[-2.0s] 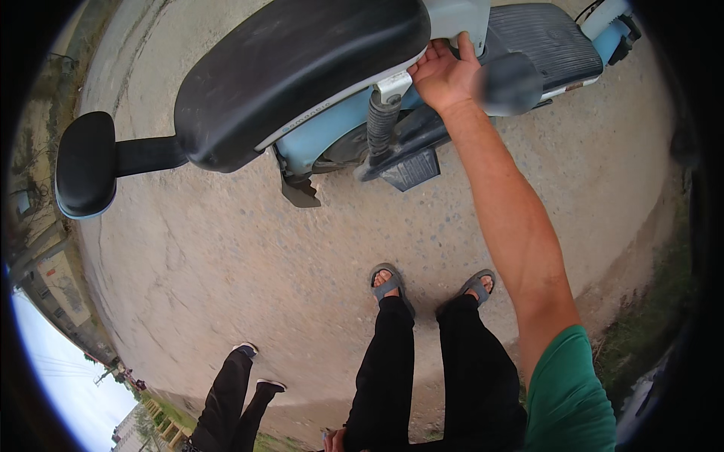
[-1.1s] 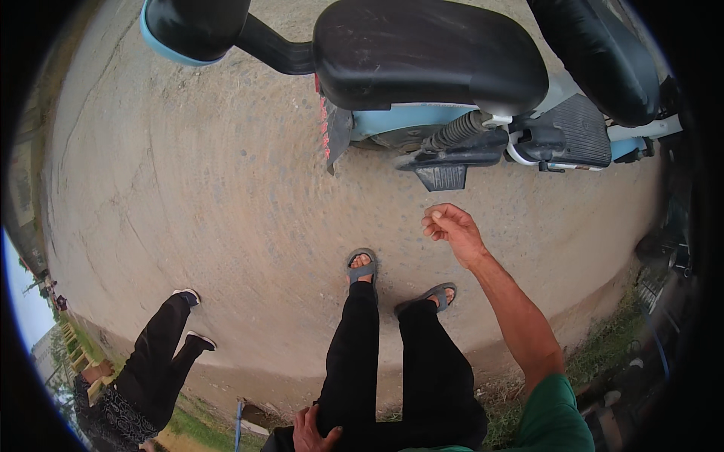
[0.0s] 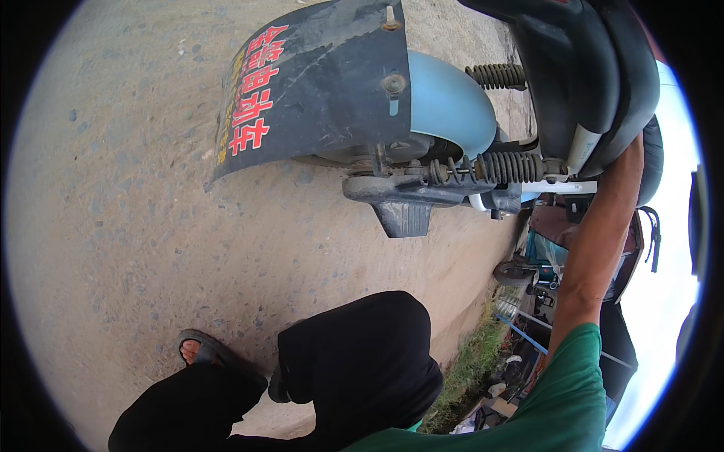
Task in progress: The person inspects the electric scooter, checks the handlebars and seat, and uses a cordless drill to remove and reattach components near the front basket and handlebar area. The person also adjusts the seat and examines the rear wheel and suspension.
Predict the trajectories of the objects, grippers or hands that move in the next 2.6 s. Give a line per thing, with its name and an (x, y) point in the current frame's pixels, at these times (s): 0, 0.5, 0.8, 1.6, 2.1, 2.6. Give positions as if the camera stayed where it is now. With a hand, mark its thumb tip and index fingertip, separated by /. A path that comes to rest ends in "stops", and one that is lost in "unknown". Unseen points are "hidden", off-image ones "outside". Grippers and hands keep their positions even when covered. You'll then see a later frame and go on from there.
left hand: (108, 437)/(115, 435) (92, 322)/(97, 314) (101, 317)/(100, 304) (119, 294)/(114, 277) (107, 298)/(103, 279) (96, 253)/(91, 228)
right hand: (598, 38)/(576, 28) (605, 35)/(582, 31) (607, 27)/(585, 26) (611, 65)/(591, 66) (606, 59)/(588, 63) (607, 58)/(592, 65)

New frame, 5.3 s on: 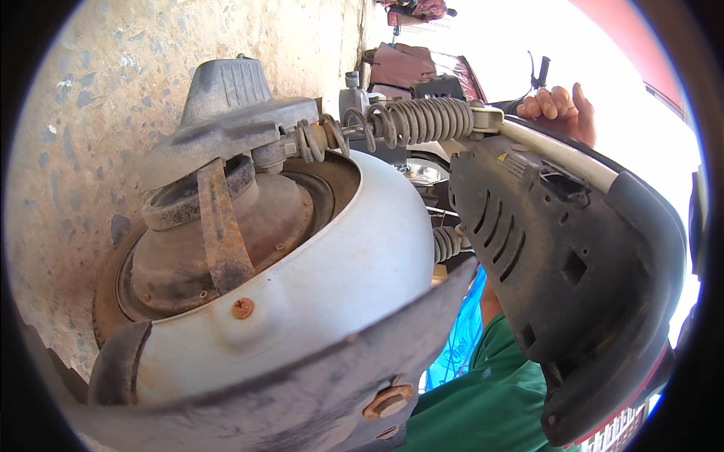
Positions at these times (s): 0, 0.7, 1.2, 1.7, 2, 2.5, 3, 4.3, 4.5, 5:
right hand: (577, 85)/(566, 116) (566, 79)/(556, 105) (534, 73)/(513, 73) (524, 28)/(488, 19) (507, 42)/(475, 22) (515, 92)/(489, 68) (518, 91)/(506, 81) (526, 99)/(516, 100) (522, 100)/(507, 93) (530, 111)/(518, 98)

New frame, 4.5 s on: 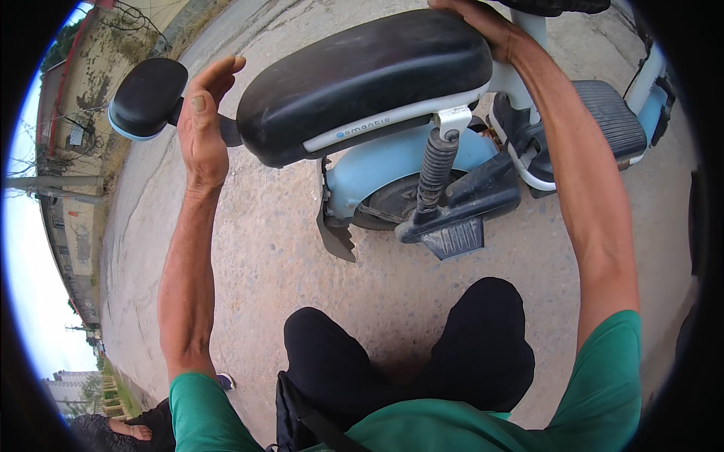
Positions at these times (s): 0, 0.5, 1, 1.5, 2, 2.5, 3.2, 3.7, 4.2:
left hand: (193, 94)/(224, 57) (266, 90)/(271, 60) (448, 100)/(418, 31) (443, 93)/(416, 30) (442, 93)/(420, 30) (450, 92)/(424, 37) (422, 87)/(412, 59) outside outside
right hand: outside/(428, 15) (422, 1)/(418, 14) outside/(398, 8) outside (415, 1)/outside (441, 12)/(427, 12) (458, 71)/(463, 54) outside unknown

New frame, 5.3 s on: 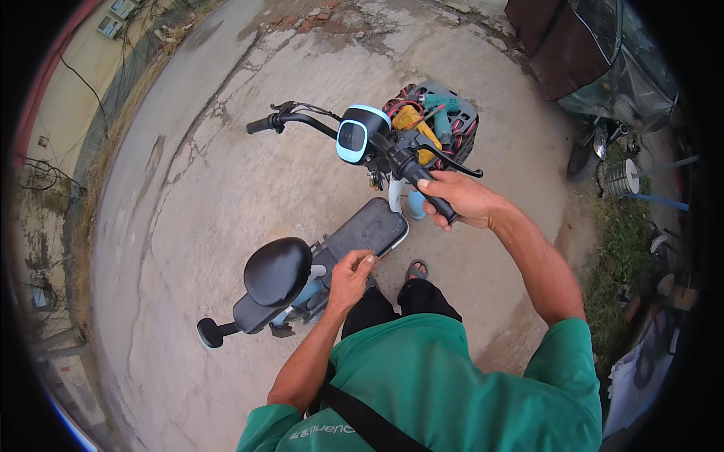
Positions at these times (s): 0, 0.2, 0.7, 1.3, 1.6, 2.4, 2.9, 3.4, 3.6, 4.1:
light blue electric scooter: (351, 232) (369, 229) (378, 225) (380, 227) (384, 226) (385, 226) (386, 227) (373, 210) (368, 214) (359, 220)
left hand: (367, 257)/(371, 254) (369, 145)/(386, 160) (375, 132)/(386, 143) (373, 132)/(384, 143) (377, 131)/(386, 140) (376, 133)/(384, 140) (374, 134)/(383, 141) (364, 133)/(379, 140) (356, 133)/(374, 142) (344, 136)/(359, 148)
right hand: (421, 182)/(421, 196) (421, 185)/(424, 200) (420, 189)/(430, 202) (420, 189)/(430, 203) (418, 188)/(428, 202) (421, 192)/(430, 203) (418, 191)/(428, 203) (407, 180)/(398, 195) (397, 183)/(397, 201) (398, 187)/(401, 204)

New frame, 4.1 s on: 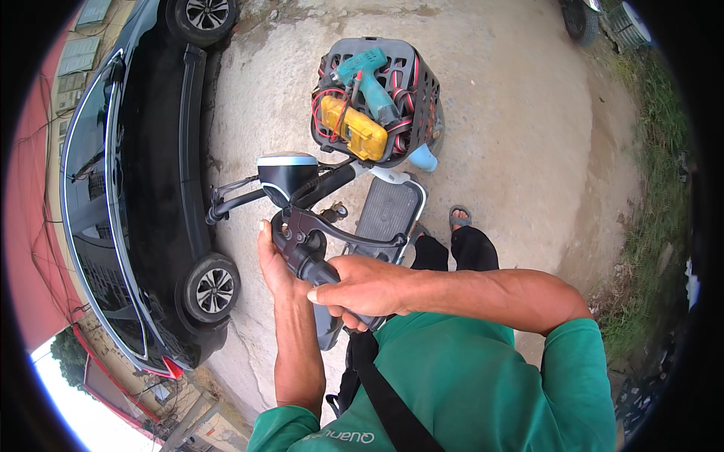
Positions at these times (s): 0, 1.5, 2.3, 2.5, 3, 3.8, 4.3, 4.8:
light blue electric scooter: (368, 215) (348, 184) (343, 179) (342, 182) (334, 215) (312, 278) (315, 286) (318, 289)
left hand: (259, 224)/(283, 219) (270, 243)/(290, 243) (280, 237)/(294, 247) (281, 234)/(295, 245) (289, 267)/(301, 257) (330, 280)/(366, 257) stops
right hand: (311, 295)/(329, 303) (449, 146)/(445, 163) (463, 140)/(460, 155) (457, 139)/(457, 156) (384, 266)/(386, 288) (283, 230)/(303, 234) (289, 224)/(305, 228) (289, 222)/(305, 227)

